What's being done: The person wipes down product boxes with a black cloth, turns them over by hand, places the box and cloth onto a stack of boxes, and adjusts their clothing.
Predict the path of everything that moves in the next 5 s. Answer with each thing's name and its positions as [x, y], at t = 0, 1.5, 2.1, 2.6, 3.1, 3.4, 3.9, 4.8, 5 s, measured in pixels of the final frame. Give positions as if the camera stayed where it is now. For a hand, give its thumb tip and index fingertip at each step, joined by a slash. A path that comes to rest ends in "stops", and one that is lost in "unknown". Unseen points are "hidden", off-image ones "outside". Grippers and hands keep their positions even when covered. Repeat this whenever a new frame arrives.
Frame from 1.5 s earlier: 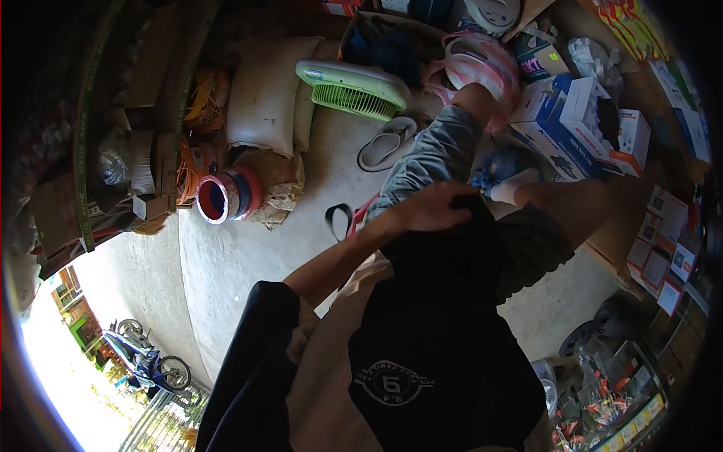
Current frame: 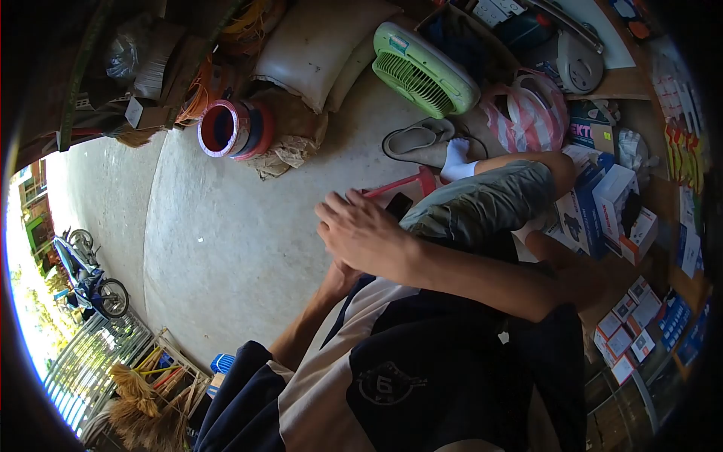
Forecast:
left hand: [375, 259]/[373, 251] [366, 281]/[372, 265] [467, 240]/[473, 217] [518, 258]/[511, 224] [388, 194]/[376, 179] [382, 196]/[374, 182] [383, 191]/[384, 175] [553, 207]/[554, 197] [593, 249]/[597, 240]
right hand: [337, 234]/[348, 221] [337, 214]/[365, 225] [531, 303]/[510, 322] [530, 306]/[510, 311] [390, 242]/[401, 240] [349, 239]/[357, 237] [554, 294]/[563, 283] [539, 322]/[541, 313] [572, 343]/[573, 334]

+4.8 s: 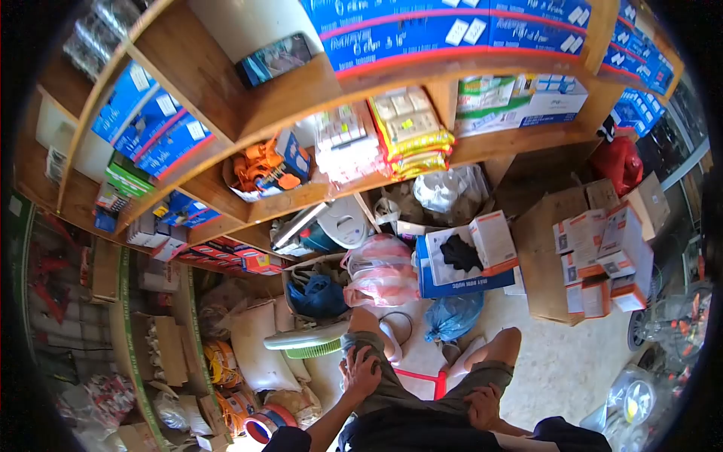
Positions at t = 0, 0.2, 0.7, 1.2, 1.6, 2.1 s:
left hand: [379, 369]/[378, 361] [379, 392]/[382, 382] outside outside [359, 425]/[359, 437] [381, 425]/[372, 426]
right hand: [471, 408]/[466, 402] [488, 409]/[483, 403] outside outside [472, 425]/[471, 428] [511, 431]/[508, 436]

